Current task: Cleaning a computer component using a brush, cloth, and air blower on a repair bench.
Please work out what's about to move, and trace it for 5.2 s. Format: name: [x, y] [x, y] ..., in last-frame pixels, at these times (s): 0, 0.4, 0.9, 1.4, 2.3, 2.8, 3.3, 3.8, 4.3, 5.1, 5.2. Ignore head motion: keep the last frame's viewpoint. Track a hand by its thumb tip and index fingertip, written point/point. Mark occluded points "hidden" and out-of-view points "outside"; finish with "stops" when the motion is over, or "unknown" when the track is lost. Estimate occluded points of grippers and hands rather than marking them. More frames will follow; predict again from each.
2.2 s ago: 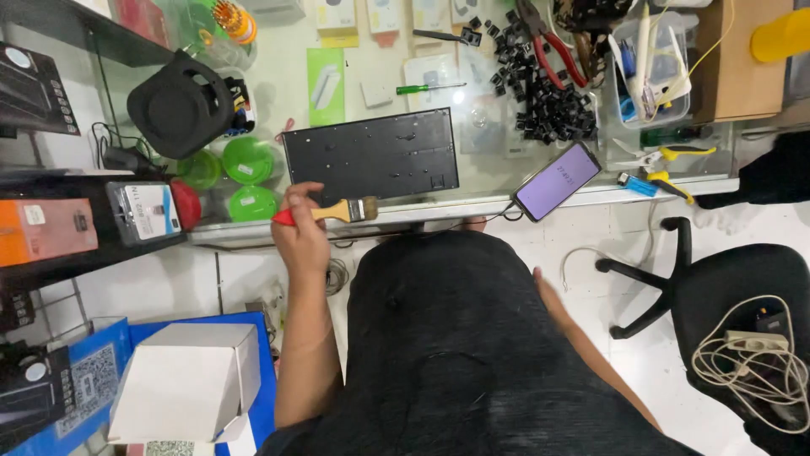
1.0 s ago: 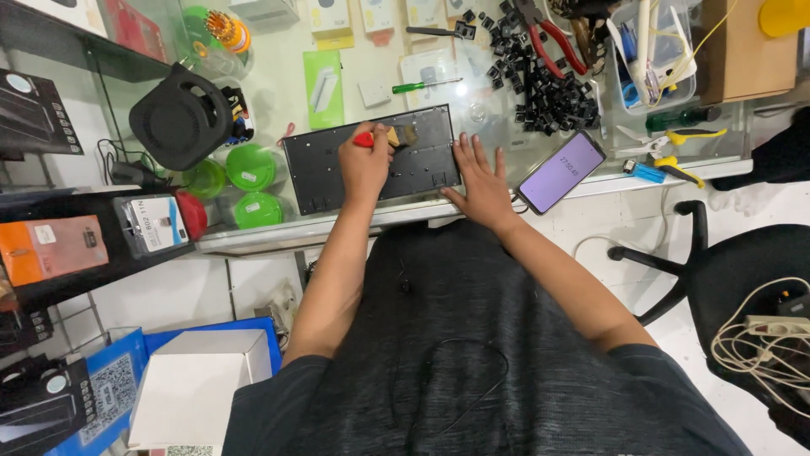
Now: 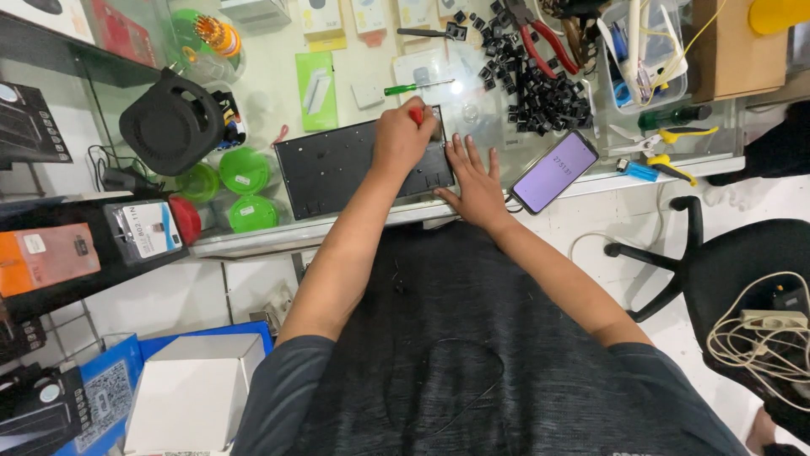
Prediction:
paintbrush with red-tipped wooden handle: [421, 118] [438, 111] [417, 129] [418, 144] [382, 163] [383, 150] [358, 131] [361, 133] [411, 123] [340, 152] [363, 145]
left hand: [428, 109]/[423, 119] [451, 112]/[435, 122] [426, 126]/[415, 137] [429, 144]/[424, 151] [389, 155]/[385, 167] [386, 143]/[388, 151] [359, 119]/[361, 138] [361, 122]/[368, 132] [411, 125]/[417, 113] [341, 155]/[340, 152] [369, 149]/[366, 147]

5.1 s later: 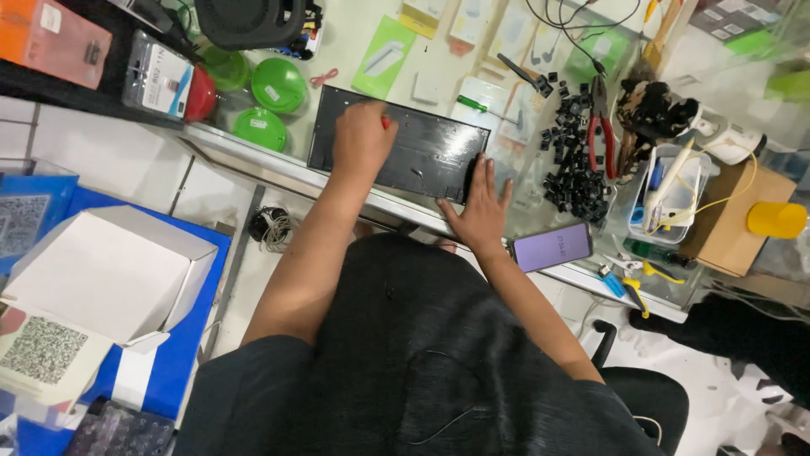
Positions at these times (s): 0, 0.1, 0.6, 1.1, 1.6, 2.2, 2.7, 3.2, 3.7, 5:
paintbrush with red-tipped wooden handle: [386, 123] [408, 130] [359, 98] [352, 114] [343, 121] [340, 136] [372, 142] [408, 163] [443, 195] [348, 153]
left hand: [386, 126]/[386, 123] [411, 136]/[409, 133] [358, 98]/[354, 107] [353, 113]/[349, 123] [347, 113]/[344, 119] [343, 130]/[339, 143] [385, 143]/[378, 141] [409, 153]/[414, 159] [448, 199]/[442, 202] [361, 146]/[359, 155]

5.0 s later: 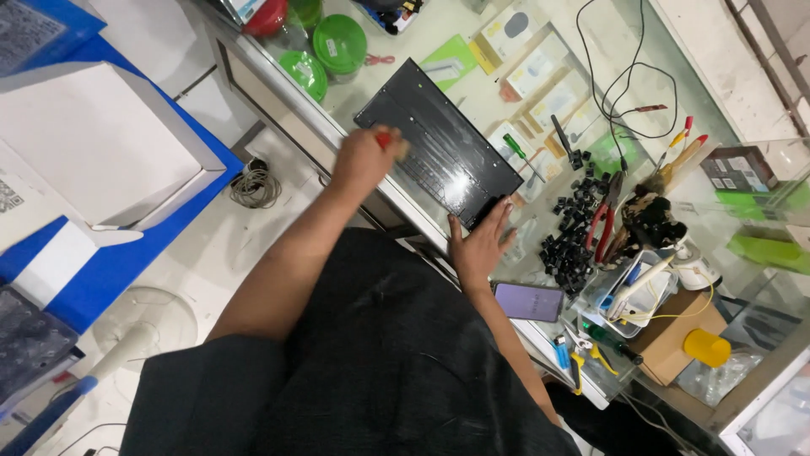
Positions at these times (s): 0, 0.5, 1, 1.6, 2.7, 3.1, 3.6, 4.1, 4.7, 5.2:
paintbrush with red-tipped wooden handle: [390, 143] [433, 164] [481, 183] [486, 147] [485, 200] [485, 200] [383, 110] [379, 107] [413, 68] [389, 88]
left hand: [406, 142]/[398, 150] [450, 170]/[445, 175] [490, 191]/[489, 191] [495, 153]/[496, 157] [496, 202]/[477, 211] [496, 206]/[473, 210] [392, 109]/[382, 116] [393, 105]/[380, 120] [426, 63]/[401, 84] [399, 83]/[379, 105]
right hand: [448, 218]/[506, 200] [450, 220]/[507, 202] [449, 219]/[507, 203] [447, 220]/[509, 208] [445, 219]/[525, 214] [444, 220]/[523, 213] [446, 218]/[516, 207] [449, 216]/[511, 203] stops

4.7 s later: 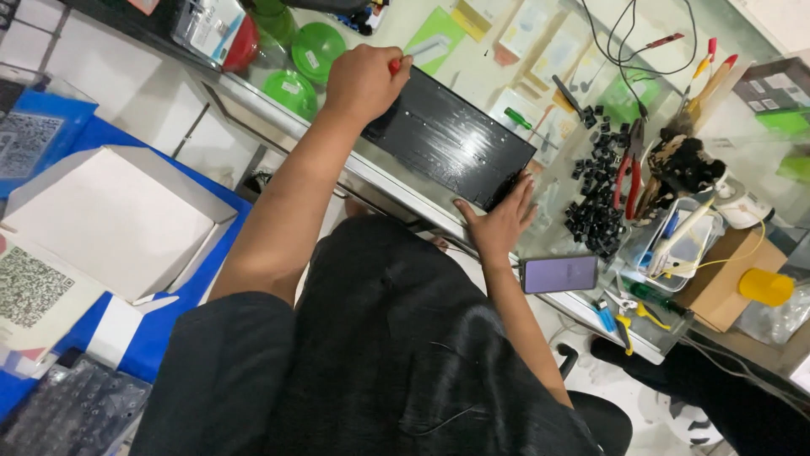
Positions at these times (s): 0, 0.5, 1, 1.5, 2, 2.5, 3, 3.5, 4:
paintbrush with red-tipped wooden handle: [396, 66] [376, 93] [370, 88] [379, 70] [412, 147] [450, 150] [511, 191] [459, 191] [375, 95]
black keyboard back panel: [447, 136] [447, 136] [447, 136] [447, 136] [447, 136] [447, 136] [447, 136] [447, 136] [430, 133]
left hand: [408, 57]/[387, 85] [385, 86]/[370, 113] [379, 81]/[359, 110] [389, 69]/[375, 85] [420, 141]/[415, 146] [466, 151]/[462, 153] [509, 191]/[505, 193] [463, 189]/[452, 193] [374, 106]/[368, 96]
right hand: [454, 199]/[529, 177] [458, 194]/[528, 175] [457, 194]/[528, 174] [458, 199]/[527, 174] [456, 196]/[525, 171] [458, 199]/[526, 172] [463, 198]/[527, 175] [457, 200]/[526, 178] [536, 179]/[532, 178]

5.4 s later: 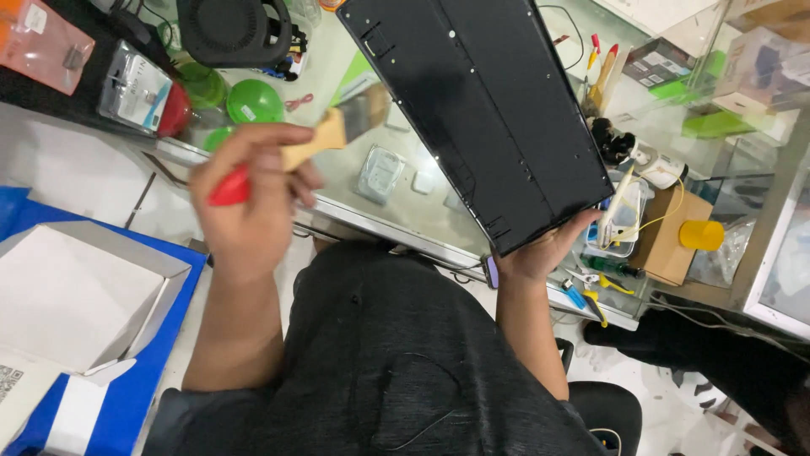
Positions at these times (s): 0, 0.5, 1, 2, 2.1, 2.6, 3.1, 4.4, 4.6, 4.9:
paintbrush with red-tipped wooden handle: [304, 148] [442, 211] [403, 164] [454, 224] [427, 182] [431, 138] [503, 202] [500, 167] [528, 194] [516, 185]
black keyboard back panel: [478, 101] [473, 100] [464, 100] [466, 84] [462, 91] [441, 97] [409, 141] [449, 134] [451, 128] [460, 130]
left hand: [273, 147]/[302, 140] [445, 203]/[443, 207] [429, 169]/[410, 168] [474, 222]/[447, 240] [450, 173]/[424, 197] [453, 132]/[435, 153] [521, 210]/[505, 216] [508, 177]/[522, 164] [542, 213]/[553, 198] [533, 197]/[538, 184]
right hand: [599, 216]/[552, 151] [593, 214]/[559, 165] [585, 212]/[546, 170] [572, 191]/[539, 146] [558, 194]/[529, 150] [555, 198]/[504, 157] [560, 205]/[507, 182] [558, 181]/[520, 170] [551, 206]/[528, 187] [567, 206]/[526, 186]

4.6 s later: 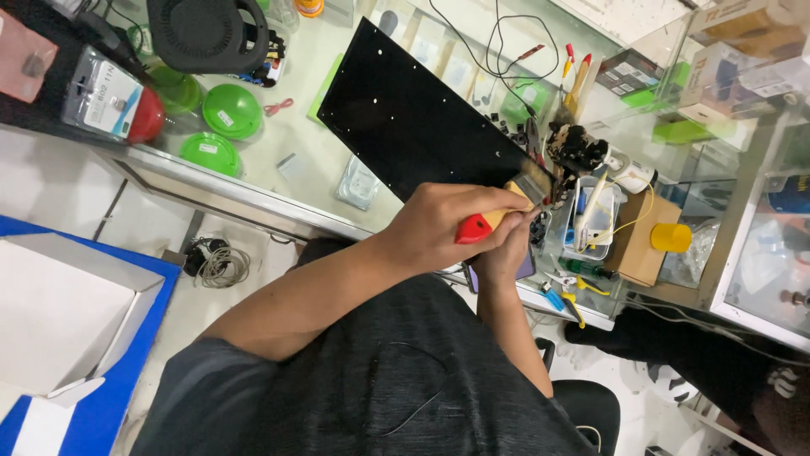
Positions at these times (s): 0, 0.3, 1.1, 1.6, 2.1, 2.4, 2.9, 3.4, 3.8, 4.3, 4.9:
paintbrush with red-tipped wooden handle: [505, 204] [494, 195] [361, 88] [480, 177] [528, 233] [533, 231] [513, 204] [430, 102] [408, 102] [425, 126] [377, 107]
black keyboard back panel: [430, 137] [440, 139] [474, 147] [478, 115] [475, 131] [488, 136] [557, 153] [527, 151] [520, 155] [475, 162] [463, 188]
left hand: [518, 222]/[528, 207] [509, 207]/[515, 194] [366, 86]/[370, 84] [492, 190]/[499, 178] [543, 243]/[527, 245] [539, 236]/[537, 243] [533, 206]/[506, 210] [440, 92]/[440, 105] [420, 93]/[422, 103] [448, 127]/[439, 120] [385, 102]/[386, 108]
right hand: [529, 213]/[507, 194] [544, 213]/[504, 193] [583, 227]/[561, 184] [601, 218]/[563, 180] [618, 220]/[567, 190] [635, 220]/[575, 189] [641, 256]/[620, 209] [617, 259]/[603, 212] [600, 254]/[583, 212] [572, 251]/[549, 218] [562, 258]/[535, 230]

